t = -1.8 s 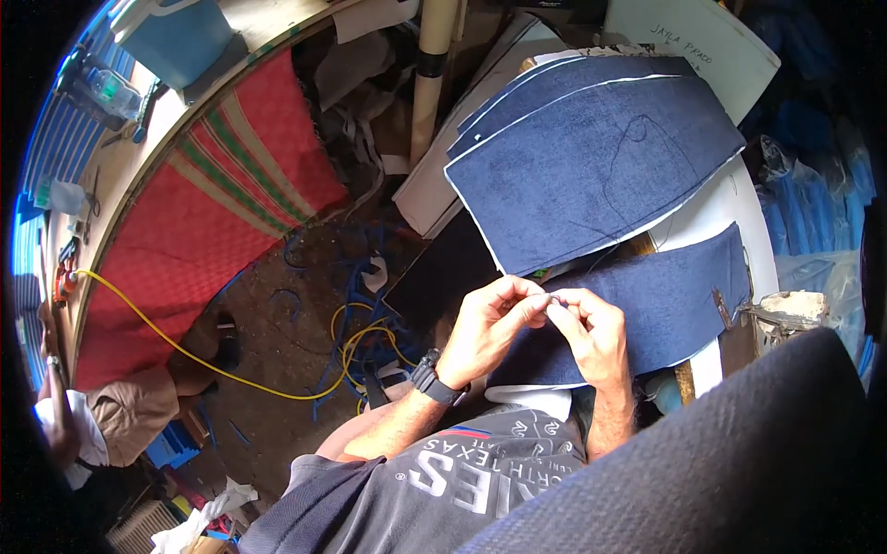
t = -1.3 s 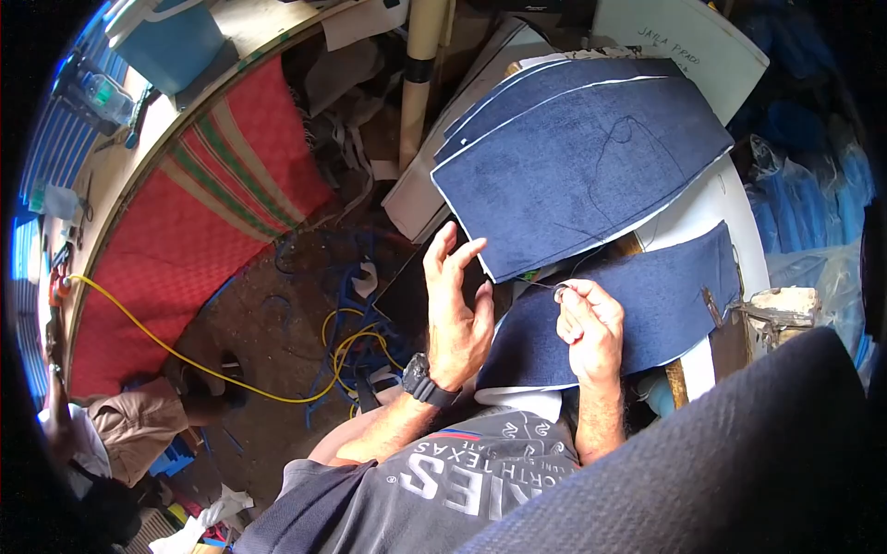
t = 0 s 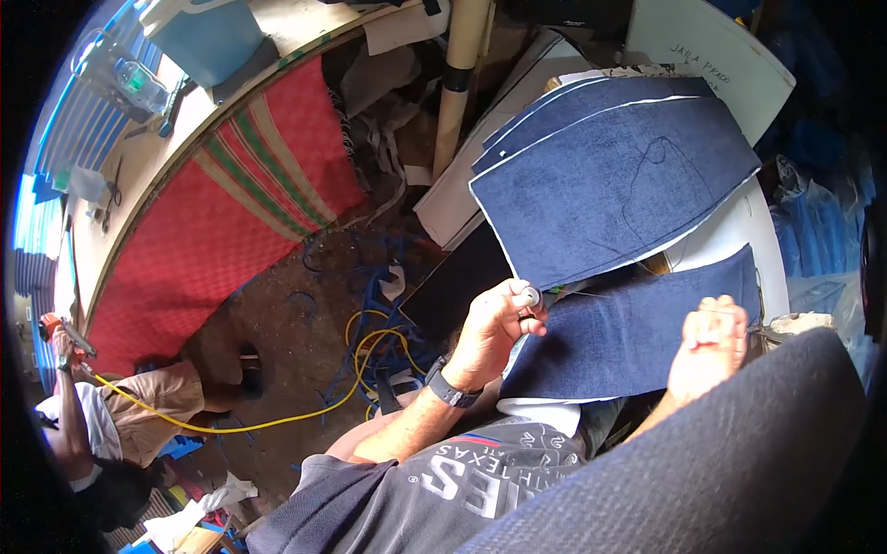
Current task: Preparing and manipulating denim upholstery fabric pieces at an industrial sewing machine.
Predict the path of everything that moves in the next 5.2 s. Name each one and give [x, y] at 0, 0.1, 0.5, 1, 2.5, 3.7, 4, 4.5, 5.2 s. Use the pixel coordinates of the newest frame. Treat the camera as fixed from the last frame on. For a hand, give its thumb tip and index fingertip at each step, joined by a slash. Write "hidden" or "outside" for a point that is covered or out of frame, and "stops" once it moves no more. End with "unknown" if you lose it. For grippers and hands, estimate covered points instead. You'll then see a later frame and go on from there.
small metal bobbin with dark thread: [529, 296] [537, 298] [547, 307] [529, 310] [562, 334] [607, 329] [580, 318] [563, 324] [558, 320]
left hand: [525, 297]/[529, 303] [525, 298]/[530, 303] [539, 313]/[540, 308] [528, 318]/[525, 309] [555, 346]/[552, 329] [567, 325]/[572, 293] [568, 336]/[567, 299] [569, 339]/[569, 324] [562, 327]/[546, 288]
right hand: [719, 319]/[712, 328] [766, 327]/[759, 336] [747, 316]/[764, 298] [563, 315]/[565, 307] [583, 331]/[584, 326] [633, 306]/[618, 310] [616, 300]/[600, 299] [654, 304]/[644, 299] [573, 326]/[573, 318]

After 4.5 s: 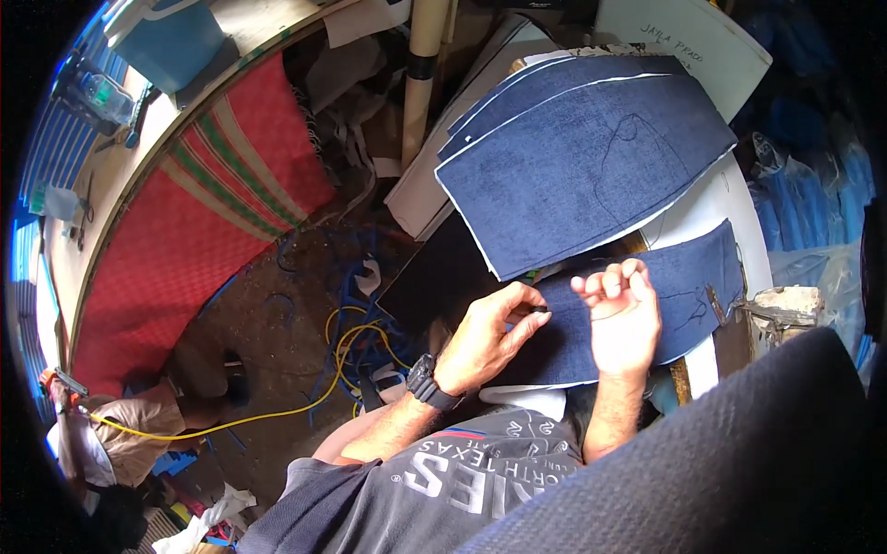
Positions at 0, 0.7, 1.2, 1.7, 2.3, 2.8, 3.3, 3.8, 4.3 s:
small metal bobbin with dark thread: [538, 309] [531, 305] [531, 300] [536, 307] [532, 317] [530, 303] [487, 275] [469, 268] [500, 276]
left hand: [545, 324]/[543, 309] [537, 312]/[517, 273] [529, 314]/[517, 265] [534, 316]/[520, 267] [531, 322]/[526, 271] [527, 317]/[528, 281] [477, 284]/[472, 249] [458, 274]/[459, 244] [493, 289]/[478, 254]
right hand: [630, 282]/[619, 277] [548, 310]/[547, 301] [542, 300]/[545, 289] [563, 298]/[566, 295] [540, 296]/[544, 298] [598, 275]/[583, 284] [601, 301]/[592, 310] [775, 333]/[770, 322] [597, 303]/[602, 277]

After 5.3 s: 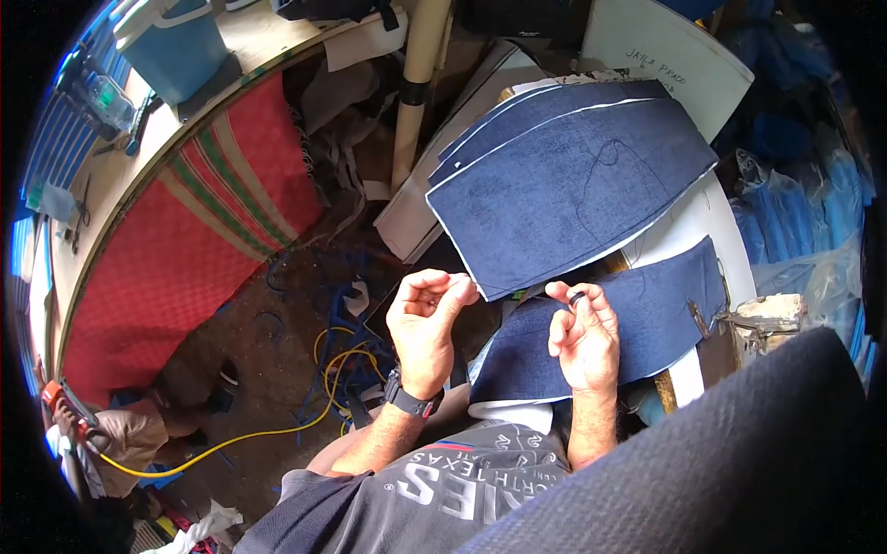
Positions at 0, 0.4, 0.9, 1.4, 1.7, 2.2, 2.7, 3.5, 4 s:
small metal bobbin with dark thread: [577, 298] [563, 298] [522, 312] [536, 329] [526, 329] [527, 332] [518, 335] [525, 341] [562, 346]
left hand: [463, 289]/[448, 274] [477, 295]/[463, 266] [513, 328]/[519, 303] [510, 342]/[510, 331] [523, 341]/[525, 322] [520, 349]/[521, 332] [515, 347]/[512, 332] [520, 350]/[515, 340] [530, 340]/[547, 314]
right hand: [591, 298]/[575, 289] [568, 303]/[556, 291] [530, 324]/[527, 313] [552, 321]/[550, 332] [549, 322]/[545, 333] [547, 323]/[543, 334] [537, 328]/[537, 332] [636, 332]/[627, 335] [648, 336]/[631, 340]

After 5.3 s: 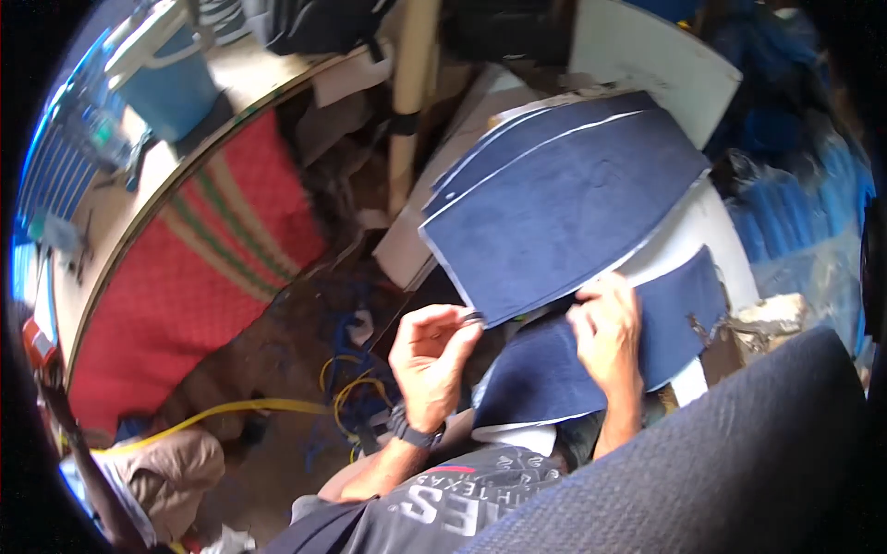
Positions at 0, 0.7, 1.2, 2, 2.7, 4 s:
small metal bobbin with dark thread: [474, 319] [490, 351] [514, 362] [518, 365] [506, 362] [489, 343]
left hand: [470, 334]/[446, 312] [488, 363]/[463, 321] [511, 375]/[493, 332] [515, 380]/[489, 344] [505, 376]/[479, 345] [488, 357]/[465, 338]
right hand: [570, 321]/[573, 308] [521, 358]/[519, 355] [530, 371]/[535, 373] [553, 330]/[549, 333] [528, 359]/[527, 348] [587, 351]/[590, 343]

